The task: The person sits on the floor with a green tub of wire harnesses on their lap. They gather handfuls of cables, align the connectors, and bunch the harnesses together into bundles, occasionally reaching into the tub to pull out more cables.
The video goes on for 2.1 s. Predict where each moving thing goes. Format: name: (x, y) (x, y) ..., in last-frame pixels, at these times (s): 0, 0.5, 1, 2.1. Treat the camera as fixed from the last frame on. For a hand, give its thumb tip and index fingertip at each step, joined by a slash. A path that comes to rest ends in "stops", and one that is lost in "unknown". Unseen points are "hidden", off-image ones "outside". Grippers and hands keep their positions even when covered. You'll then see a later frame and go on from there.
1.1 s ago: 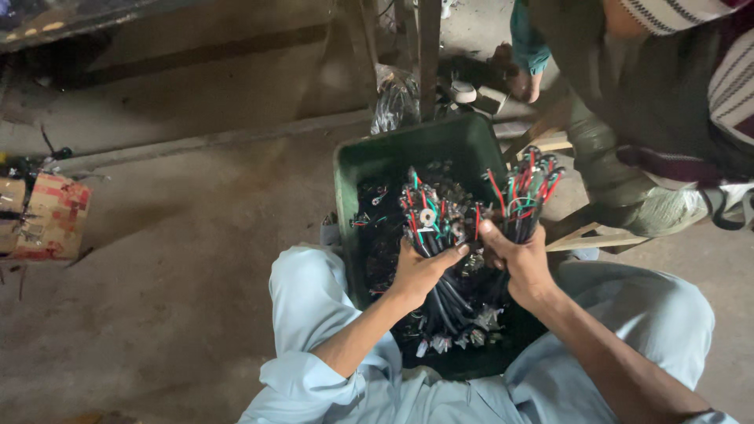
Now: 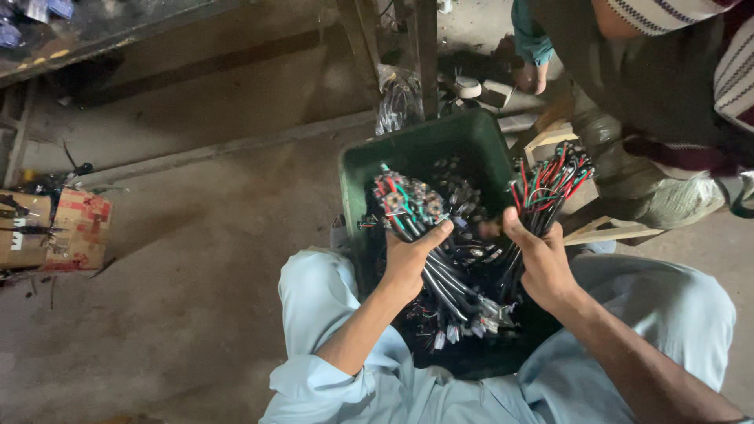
bundle of black wire harnesses: (426, 245) (447, 243) (450, 255) (430, 249)
bundle of black wire harnesses: (537, 214) (525, 224) (529, 222) (536, 212)
left hand: (449, 228)/(433, 212) (480, 242)/(475, 227) (481, 247)/(477, 229) (444, 224)/(441, 218)
right hand: (500, 215)/(502, 223) (486, 233)/(490, 230) (501, 225)/(498, 230) (498, 217)/(505, 226)

